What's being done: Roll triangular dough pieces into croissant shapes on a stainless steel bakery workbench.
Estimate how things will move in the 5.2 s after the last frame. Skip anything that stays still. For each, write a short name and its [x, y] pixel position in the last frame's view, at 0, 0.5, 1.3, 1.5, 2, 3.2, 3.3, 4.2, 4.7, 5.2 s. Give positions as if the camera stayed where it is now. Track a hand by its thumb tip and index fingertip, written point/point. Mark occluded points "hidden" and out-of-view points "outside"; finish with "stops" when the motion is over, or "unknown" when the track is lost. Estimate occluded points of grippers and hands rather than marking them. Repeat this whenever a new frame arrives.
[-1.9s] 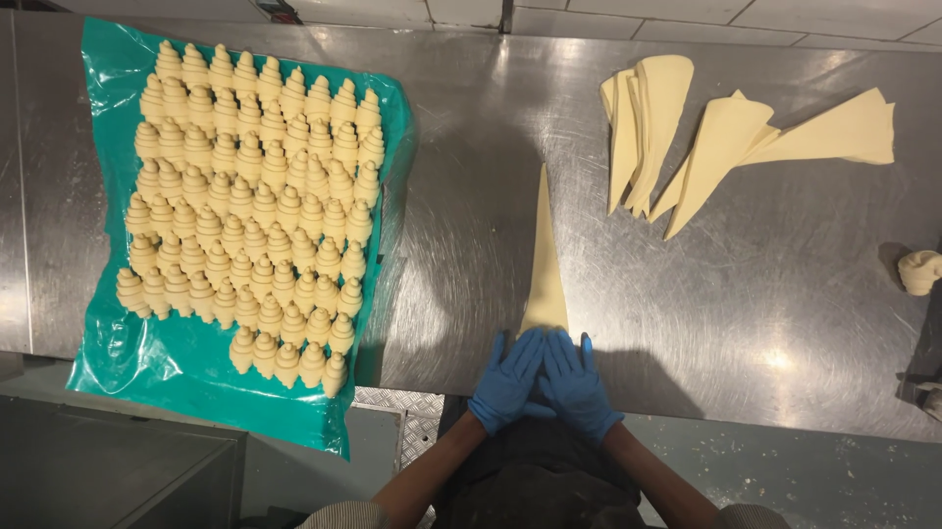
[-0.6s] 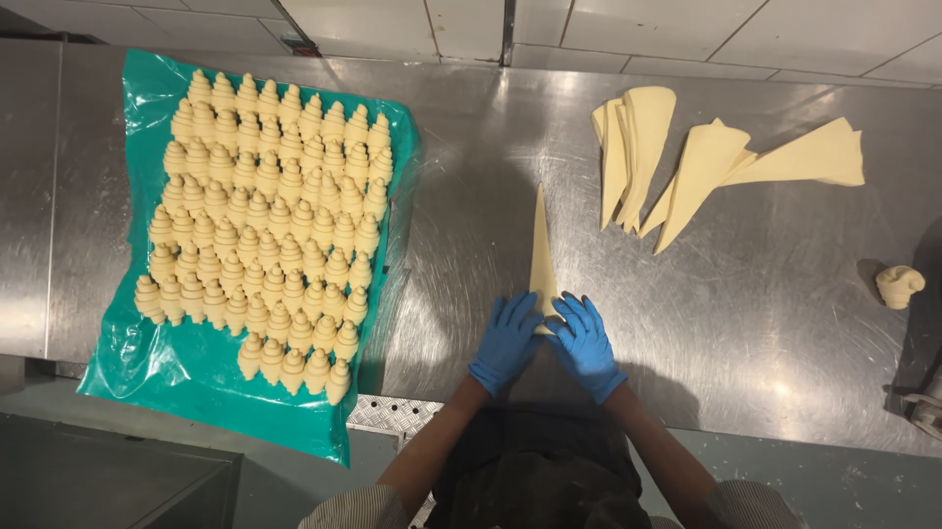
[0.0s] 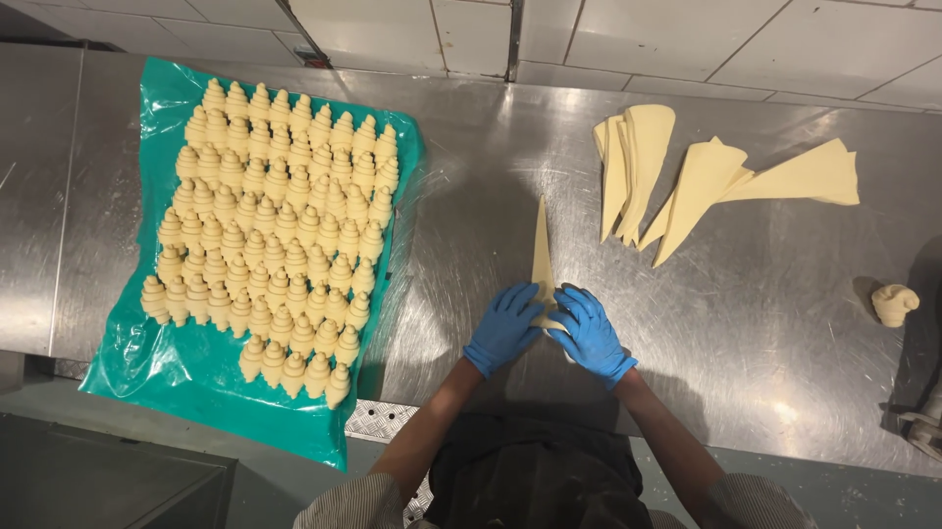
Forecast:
croissant dough piece: [543, 294] [547, 298] [571, 342] [575, 346] [590, 346] [595, 341] [594, 341] [527, 356] [233, 352] [227, 329]
left hand: [539, 328]/[542, 301] [545, 309]/[553, 278] [560, 345]/[569, 326] [568, 353]/[578, 331] [574, 350]/[584, 330] [578, 344]/[592, 321] [581, 345]/[594, 324] [517, 358]/[541, 337] [267, 359]/[255, 340] [253, 334]/[235, 314]
right hand: [548, 332]/[552, 312] [555, 320]/[570, 281] [587, 352]/[580, 300] [595, 352]/[588, 303] [605, 352]/[600, 302] [616, 346]/[618, 298] [613, 345]/[615, 297] [552, 345]/[543, 272] [447, 351]/[438, 307] [464, 321]/[468, 288]

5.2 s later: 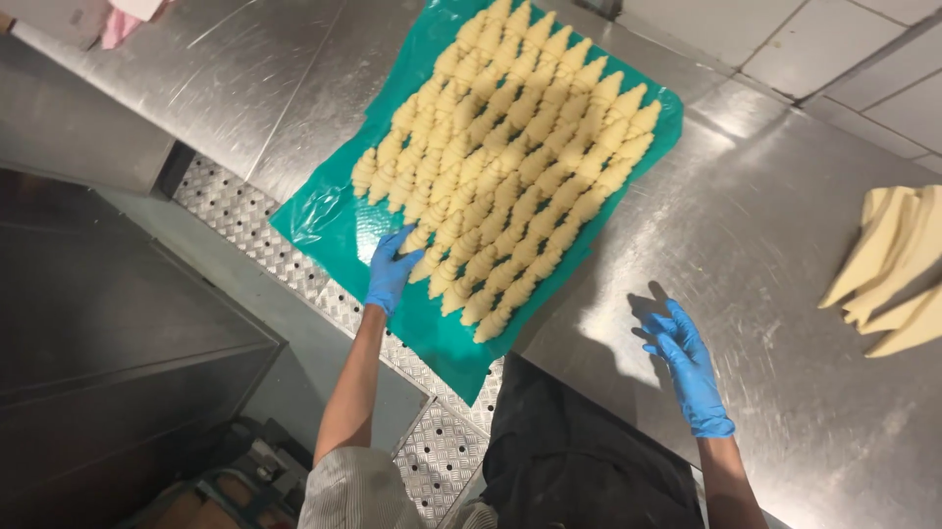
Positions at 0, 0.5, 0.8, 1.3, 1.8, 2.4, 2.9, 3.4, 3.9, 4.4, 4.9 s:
croissant dough piece: [415, 240] [446, 258] stops
triangular dough piece: [920, 325] [920, 325] [920, 325] [911, 289] [907, 365] [730, 387] [708, 370] [708, 367] [706, 350] [719, 331] [712, 333]
left hand: [423, 253]/[413, 227] [373, 251]/[355, 235] [543, 327]/[530, 289] [688, 390]/[696, 364] [781, 386]/[788, 378] [694, 389]/[708, 385] [664, 389]/[673, 387] [666, 402]/[668, 394] [716, 452]/[719, 389] [711, 452]/[712, 394] [709, 451]/[714, 395]
right hand: [661, 335]/[670, 302] [870, 336]/[855, 339] [937, 263]/outside outside [871, 398]/[880, 384] [759, 378]/[748, 366] [737, 350]/[735, 342] [741, 332]/[737, 322] [740, 306]/[731, 300] [775, 243]/[761, 243] [783, 214]/[769, 218]

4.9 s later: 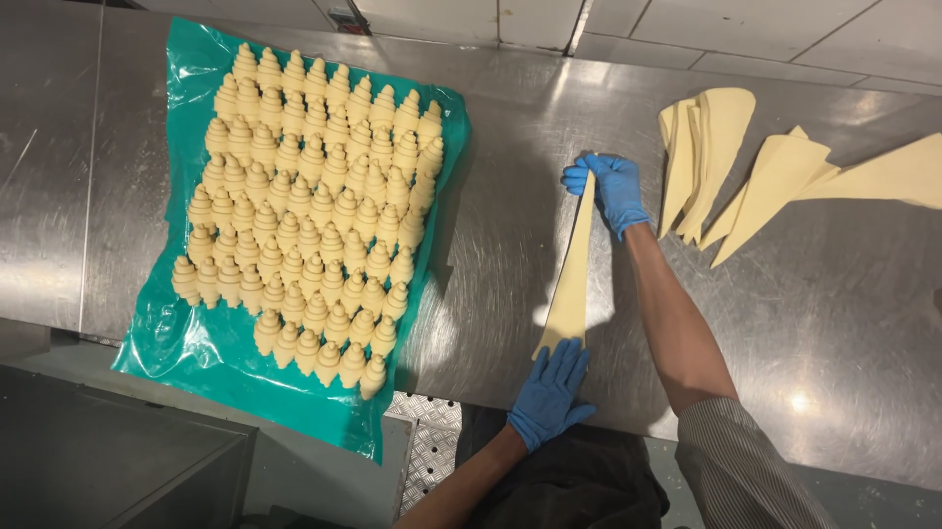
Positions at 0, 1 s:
triangular dough piece: [568, 291] [584, 308]
left hand: [594, 408]/[583, 353] [573, 430]/[556, 358]
right hand: [586, 153]/[576, 160] [584, 399]/[609, 368]

